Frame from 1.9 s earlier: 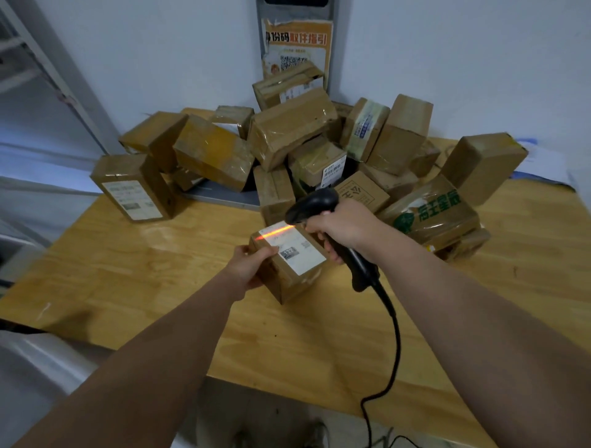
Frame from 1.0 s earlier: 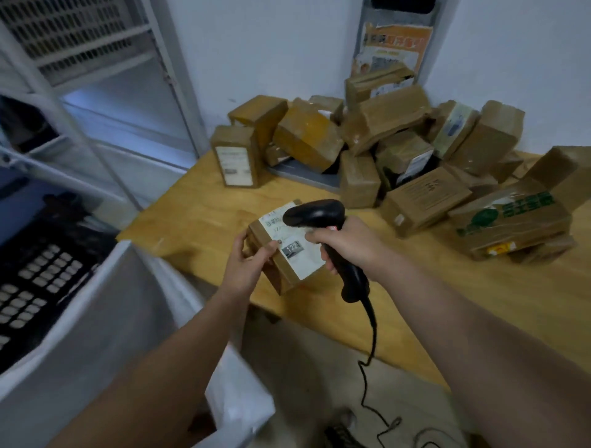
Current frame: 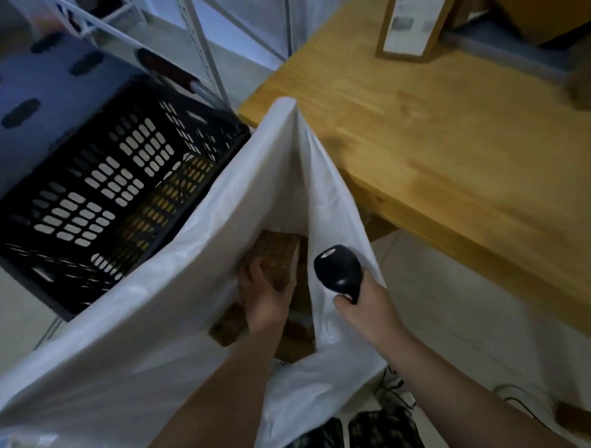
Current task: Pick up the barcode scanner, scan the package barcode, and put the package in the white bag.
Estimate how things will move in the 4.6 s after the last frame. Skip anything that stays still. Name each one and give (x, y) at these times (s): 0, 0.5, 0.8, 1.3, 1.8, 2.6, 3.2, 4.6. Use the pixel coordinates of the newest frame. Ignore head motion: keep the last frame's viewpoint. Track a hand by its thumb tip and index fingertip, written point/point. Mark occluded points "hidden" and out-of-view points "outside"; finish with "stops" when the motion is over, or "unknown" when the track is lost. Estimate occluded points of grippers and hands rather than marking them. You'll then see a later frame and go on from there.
black corded barcode scanner: (341, 272) (350, 263) (353, 263) (557, 227) outside outside outside outside
small cardboard box with white label: (275, 260) (296, 252) (297, 254) hidden hidden hidden hidden hidden
left hand: (294, 278)/(256, 258) (298, 262)/(285, 239) (290, 274)/(280, 246) (418, 222)/(423, 162) outside outside outside outside
right hand: (335, 294)/(343, 272) (344, 283)/(352, 262) (347, 283)/(360, 258) (531, 256)/(558, 233) outside outside outside outside

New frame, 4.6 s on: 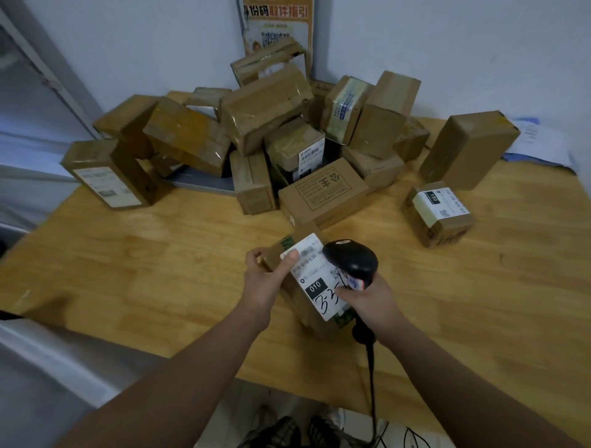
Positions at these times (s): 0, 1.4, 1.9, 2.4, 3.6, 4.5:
black corded barcode scanner: (356, 275) (250, 266) (250, 263) (249, 282) (174, 358) (123, 410)
cardboard box with green-printed tape: (311, 282) (229, 232) (228, 230) (228, 230) (120, 340) (110, 395)
left hand: (295, 256)/(272, 250) (229, 259)/(200, 226) (227, 256)/(198, 223) (227, 257)/(198, 224) (94, 384)/(41, 356) (107, 414)/(72, 403)
right hand: (335, 290)/(338, 275) (230, 270)/(229, 292) (231, 268)/(232, 287) (233, 288)/(231, 309) (152, 373)/(147, 376) (118, 430)/(119, 441)

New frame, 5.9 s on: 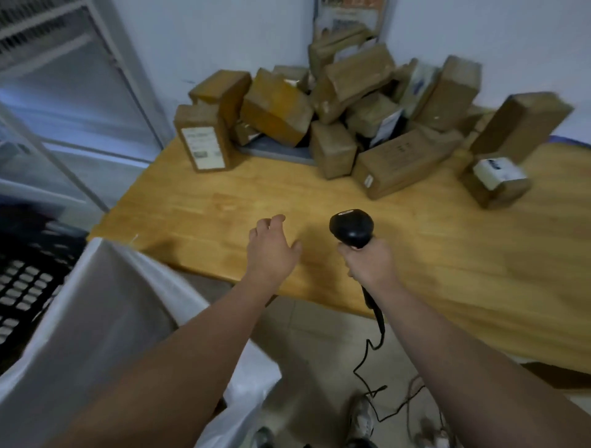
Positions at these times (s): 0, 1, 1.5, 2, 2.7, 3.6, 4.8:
black corded barcode scanner: (355, 236) (454, 187) (464, 187) (451, 190) (452, 209) (467, 184) (446, 195)
cardboard box with printed characters: (399, 163) (403, 155) (389, 175) (388, 197) (394, 213) (402, 179) (389, 176)
left hand: (299, 238)/(281, 214) (396, 184)/(379, 142) (368, 215)/(369, 157) (359, 165)/(341, 172) (372, 220)/(355, 194) (401, 182)/(371, 153) (389, 179)/(357, 151)
right hand: (339, 246)/(343, 255) (436, 191)/(438, 196) (444, 183)/(446, 185) (432, 177)/(432, 183) (435, 204)/(433, 206) (446, 176)/(445, 186) (428, 191)/(431, 208)

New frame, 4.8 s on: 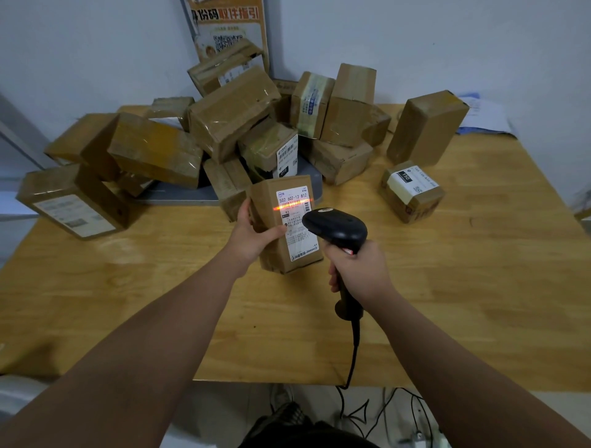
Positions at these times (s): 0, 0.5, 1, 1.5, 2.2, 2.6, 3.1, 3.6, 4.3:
black corded barcode scanner: (342, 245) (344, 248) (353, 245) (347, 249) (134, 435) outside outside outside (261, 307)
cardboard box with printed characters: (285, 224) (285, 224) (285, 218) (280, 228) outside outside outside outside hidden
left hand: (286, 227)/(251, 196) (285, 227)/(248, 197) (287, 236)/(250, 189) (283, 236)/(240, 196) outside outside outside outside (203, 318)/(184, 282)
right hand: (322, 243)/(328, 262) (325, 248)/(330, 267) (335, 253)/(339, 261) (328, 254)/(335, 269) outside outside outside outside (244, 319)/(253, 325)

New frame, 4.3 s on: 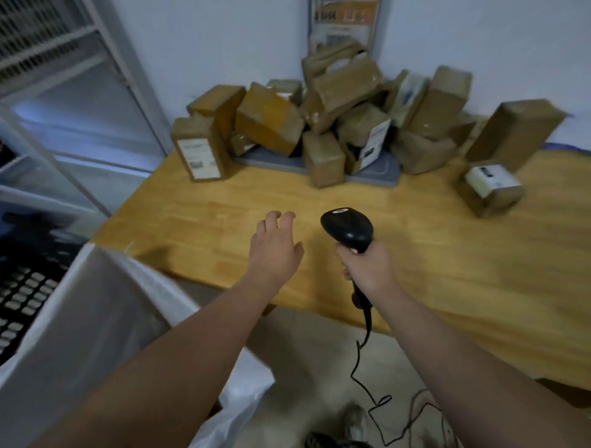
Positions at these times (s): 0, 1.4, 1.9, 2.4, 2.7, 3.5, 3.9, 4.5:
black corded barcode scanner: (351, 238) (388, 191) (399, 202) (400, 212) (395, 227) (402, 224) (406, 226) (408, 230)
small cardboard box with blue-and-white label: (323, 158) (321, 151) (336, 179) (339, 232) (354, 231) (349, 208) stops
left hand: (300, 240)/(290, 210) (342, 159)/(320, 147) (338, 181)/(320, 176) (345, 202)/(343, 207) (357, 191)/(341, 198) (343, 201)/(334, 184) (343, 192)/(338, 180) (344, 189)/(336, 180)
right hand: (336, 245)/(341, 252) (374, 193)/(375, 198) (386, 202)/(386, 207) (382, 210)/(386, 220) (378, 226)/(381, 228) (387, 229)/(391, 232) (392, 234)/(397, 232) (396, 238)/(396, 241)

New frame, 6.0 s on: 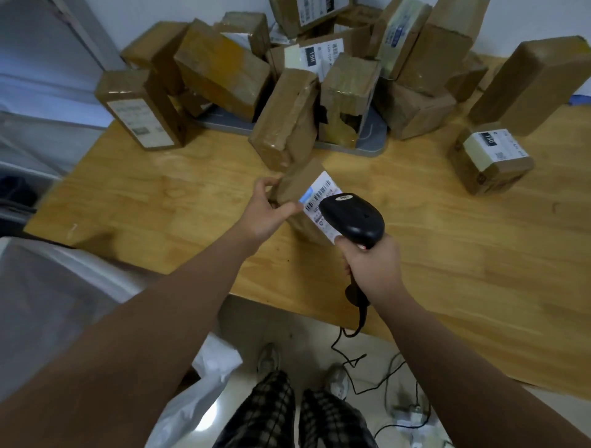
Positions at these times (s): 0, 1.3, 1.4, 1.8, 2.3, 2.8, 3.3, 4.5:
black corded barcode scanner: (354, 229) (198, 344) (190, 356) (180, 358) (174, 355) (199, 335) (324, 189) (352, 174)
small cardboard box with blue-and-white label: (309, 200) (99, 376) (94, 379) (113, 376) (144, 407) (144, 407) hidden hidden
long cardboard box with clear tape: (285, 118) (285, 118) (285, 118) (285, 118) (285, 118) (285, 118) (285, 118) (302, 205)
left hand: (300, 205)/(281, 181) (108, 389)/(74, 384) (105, 393)/(67, 387) (128, 389)/(89, 364) (122, 372)/(111, 344) (119, 331)/(114, 299) (268, 189)/(256, 163) (279, 196)/(280, 161)
right hand: (337, 240)/(340, 244) (195, 367)/(202, 340) (182, 378)/(190, 355) (170, 380)/(177, 366) (164, 380)/(180, 347) (192, 360)/(207, 321) (305, 202)/(319, 184) (331, 182)/(339, 170)

